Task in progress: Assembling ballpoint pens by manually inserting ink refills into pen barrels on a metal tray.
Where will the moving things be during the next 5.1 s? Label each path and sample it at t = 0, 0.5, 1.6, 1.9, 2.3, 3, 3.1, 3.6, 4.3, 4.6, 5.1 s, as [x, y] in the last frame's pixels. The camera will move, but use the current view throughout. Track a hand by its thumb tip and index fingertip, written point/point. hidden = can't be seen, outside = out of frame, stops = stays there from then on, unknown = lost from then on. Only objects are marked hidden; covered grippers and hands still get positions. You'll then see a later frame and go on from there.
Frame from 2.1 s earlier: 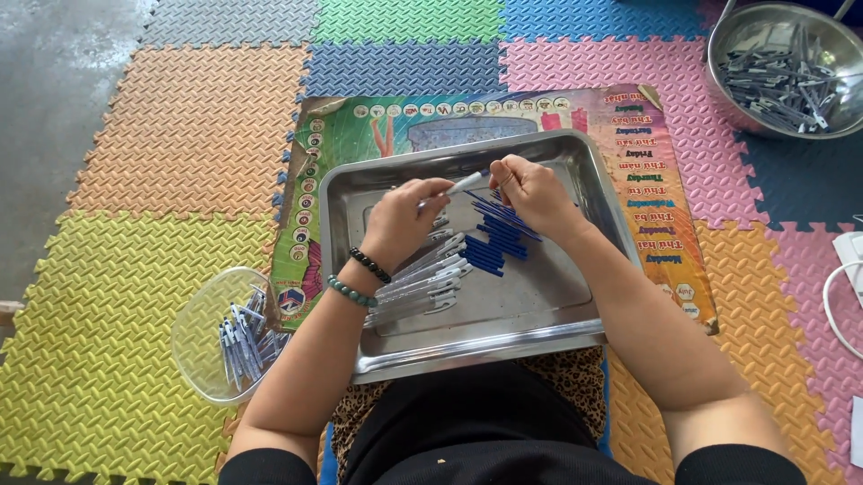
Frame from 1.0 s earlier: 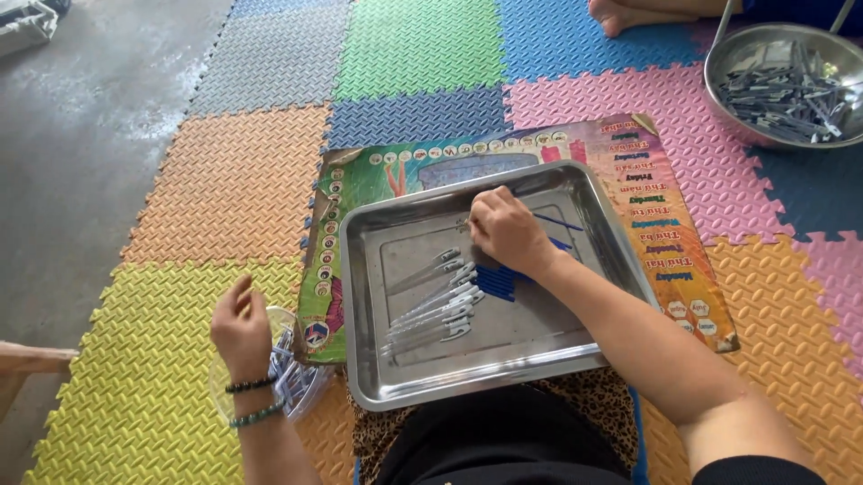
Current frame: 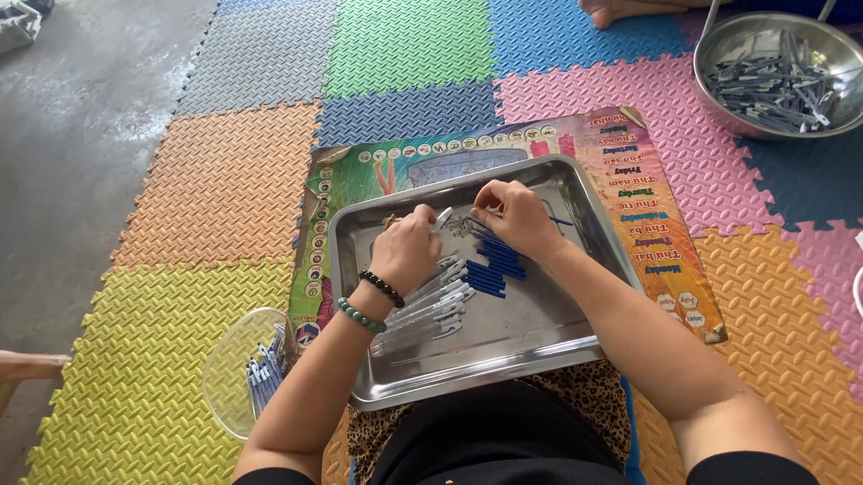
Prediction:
clear pen barrel with white clip: [431, 232] [454, 236] [444, 231] [445, 234] [446, 234] [451, 240] [451, 241] [445, 235] [442, 231] [443, 234] [446, 239]
thin blue ink refill: [553, 220] hidden [524, 211] [524, 208] [498, 192] [487, 208] [481, 213] hidden hidden hidden hidden
left hand: [432, 239]/[429, 224] [460, 239]/[458, 209] [450, 233]/[447, 204] [453, 237]/[450, 209] [451, 237]/[449, 208] [454, 245]/[458, 220] [456, 246]/[459, 221] [452, 240]/[452, 211] [446, 239]/[448, 211] [449, 244]/[452, 220] [450, 244]/[455, 223]
right hand: [476, 215]/[477, 208] [473, 193]/[474, 183] [521, 218]/[521, 213] [525, 230]/[525, 226] [507, 195]/[501, 188] [493, 197]/[485, 196] [488, 202]/[484, 200] [474, 209]/[462, 177] [480, 247]/[490, 242] [478, 210]/[479, 206] [475, 214]/[473, 213]

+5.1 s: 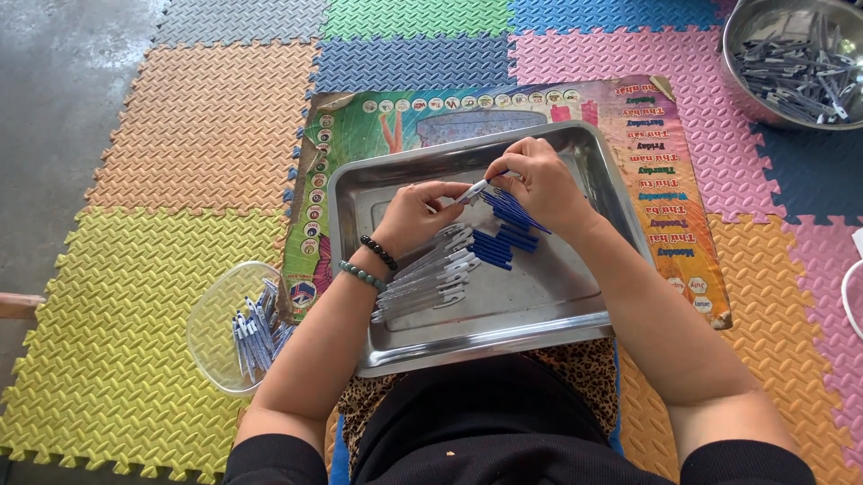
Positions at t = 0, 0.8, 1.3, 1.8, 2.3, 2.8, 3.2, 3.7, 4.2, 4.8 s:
clear pen barrel with white clip: [456, 203] [456, 197] [457, 193] [458, 194] [457, 196] [457, 187] [266, 176] hidden hidden hidden
bunch of clear pen barrels: [431, 273] [431, 273] [431, 273] [431, 273] [431, 273] [431, 273] [431, 273] [431, 273] [428, 258] [419, 207]
left hand: [460, 208]/[467, 186] [460, 203]/[465, 182] [460, 204]/[464, 181] [463, 201]/[468, 176] [462, 204]/[467, 179] [457, 201]/[461, 172] [268, 188]/[262, 168] [235, 253]/[227, 233] [437, 302]/[459, 241] [427, 228]/[432, 225]
right hand: [490, 179]/[488, 177] [502, 164]/[502, 162] [498, 173]/[497, 168] [496, 176]/[495, 172] [496, 182]/[494, 179] [495, 164]/[493, 154] [496, 177]/[489, 178] [506, 180]/[510, 177] [510, 175]/[511, 171] [512, 173]/[506, 158]

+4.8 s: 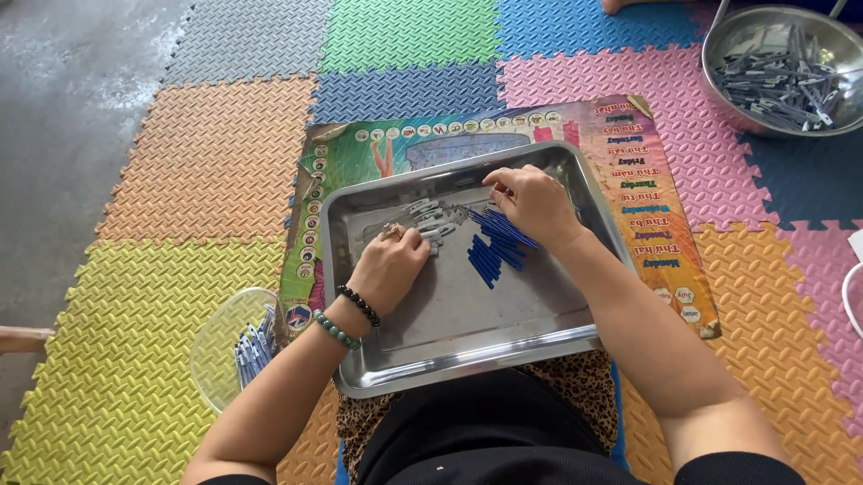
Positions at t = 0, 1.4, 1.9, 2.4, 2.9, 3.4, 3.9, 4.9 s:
bunch of clear pen barrels: [406, 232] [363, 236] stops
clear pen barrel with white clip: hidden [454, 243] [448, 238] [437, 235] [434, 241] [437, 242] stops
thin blue ink refill: hidden hidden [525, 196] [497, 190] [484, 199] hidden hidden hidden
left hand: [416, 251]/[420, 248] [462, 224]/[462, 207] [454, 218]/[455, 196] [444, 213]/[445, 199] [450, 224]/[453, 205] [453, 229]/[456, 210] [443, 215]/[442, 184] [451, 237]/[457, 209]
right hand: [495, 195]/[488, 181] [471, 200]/[477, 191] [505, 192]/[509, 186] [500, 197]/[502, 189] [481, 198]/[479, 195] [459, 215]/[451, 210] [482, 242]/[489, 238] [469, 206]/[469, 203]

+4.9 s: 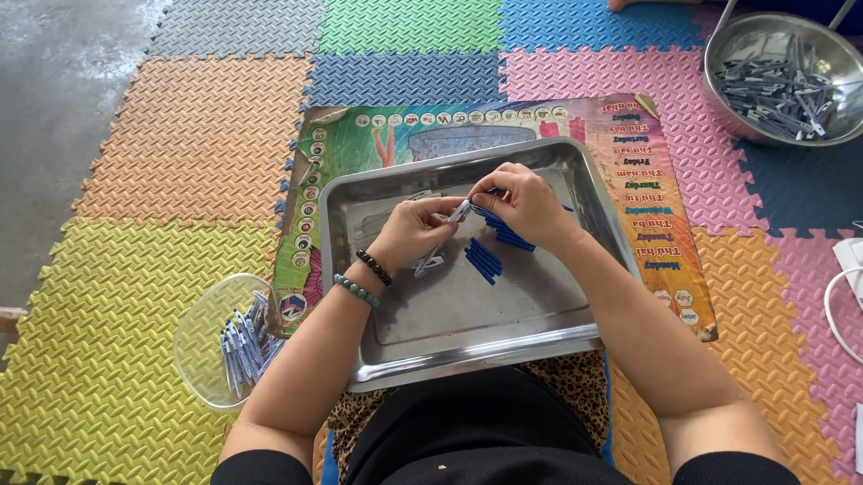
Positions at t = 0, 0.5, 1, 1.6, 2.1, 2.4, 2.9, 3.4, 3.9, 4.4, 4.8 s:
clear pen barrel with white clip: [444, 229] [444, 227] [443, 220] [453, 219] [454, 206] [454, 204] [453, 206] [454, 204] [275, 195] hidden hidden
short blue pen plunger tube: [487, 193] [489, 183] [479, 188] [483, 190] [497, 170] [494, 174] [495, 179] [493, 175] hidden hidden hidden
left hand: [453, 230]/[460, 201] [455, 229]/[463, 204] [452, 222]/[460, 199] [459, 220]/[463, 189] [450, 212]/[459, 199] [449, 211]/[459, 200] [446, 212]/[457, 200] [448, 211]/[457, 200] [267, 212]/[271, 201] [220, 296]/[205, 282] [419, 278]/[421, 259]
right hand: [474, 199]/[475, 196] [476, 197]/[478, 177] [488, 173]/[486, 178] [478, 192]/[480, 181] [506, 161]/[498, 162] [500, 169]/[493, 169] [497, 173]/[494, 181] [498, 171]/[490, 168] [483, 187]/[485, 188] [485, 192]/[490, 189] [492, 187]/[493, 179]

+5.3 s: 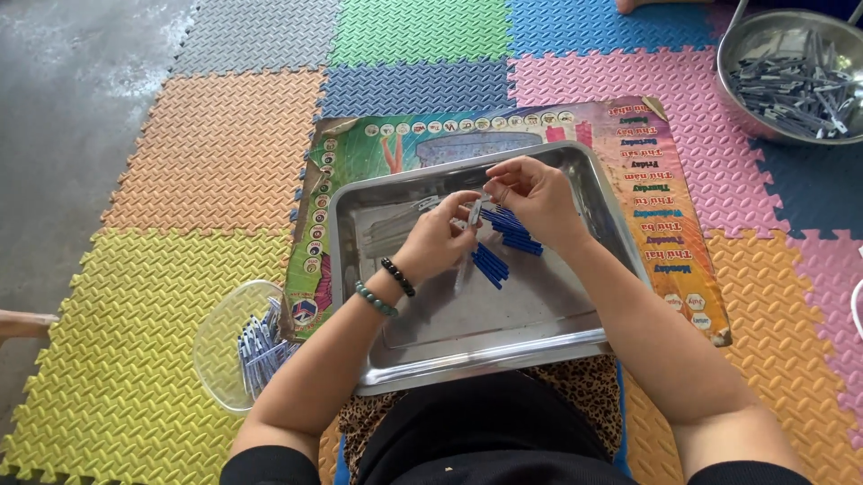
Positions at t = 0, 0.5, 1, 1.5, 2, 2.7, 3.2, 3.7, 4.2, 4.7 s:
clear pen barrel with white clip: [468, 242] [469, 248] [462, 246] [453, 242] [450, 243] [452, 250] [449, 246] [461, 253] [460, 251] [452, 232]
thin blue ink refill: hidden hidden hidden [530, 220] [492, 192] hidden hidden hidden hidden hidden
short blue pen plunger tube: hidden hidden hidden hidden hidden [518, 257] [507, 257] [487, 190] [483, 199] [477, 202]
left hand: [472, 234]/[478, 196] [470, 241]/[473, 208] [466, 232]/[467, 205] [457, 229]/[462, 197] [455, 228]/[461, 199] [459, 235]/[466, 208] [455, 229]/[460, 199] [472, 242]/[473, 212] [473, 241]/[473, 211] [459, 230]/[465, 206]
right hand: [487, 186]/[489, 175] [479, 205]/[486, 197] [485, 203]/[483, 196] [528, 221]/[528, 217] [501, 192]/[499, 187] [474, 208]/[459, 198] [511, 258]/[509, 250] [493, 189]/[491, 163] [489, 184]/[495, 178] [486, 191]/[489, 197]

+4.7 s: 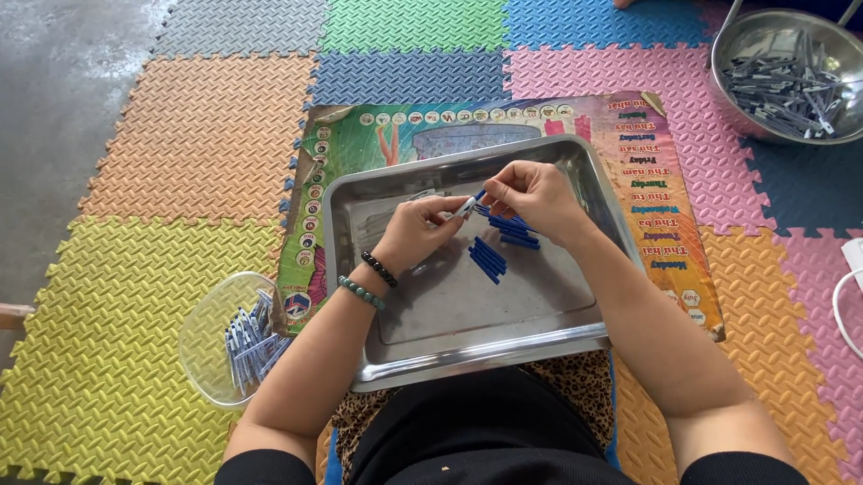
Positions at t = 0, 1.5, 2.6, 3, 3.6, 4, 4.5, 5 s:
clear pen barrel with white clip: [452, 224] [457, 206] hidden hidden hidden hidden hidden hidden
clear pen barrel with white clip: hidden hidden hidden hidden [448, 214] [459, 237] [446, 231] [440, 229]
thin blue ink refill: hidden hidden [559, 201] [559, 201] [548, 201] [543, 200] [537, 200] [494, 188]
left hand: [458, 221]/[465, 198] [455, 214]/[461, 206] [218, 281]/[204, 262] [412, 228]/[410, 230] [447, 219]/[449, 209] [460, 229]/[466, 214] [451, 220]/[456, 208] [447, 220]/[454, 206]
right hand: [488, 183]/[491, 189] [504, 173]/[510, 202] [471, 205]/[481, 205] [494, 190]/[488, 180] [498, 171]/[499, 158] [482, 190]/[484, 182] [540, 198]/[542, 198] [500, 189]/[499, 185]

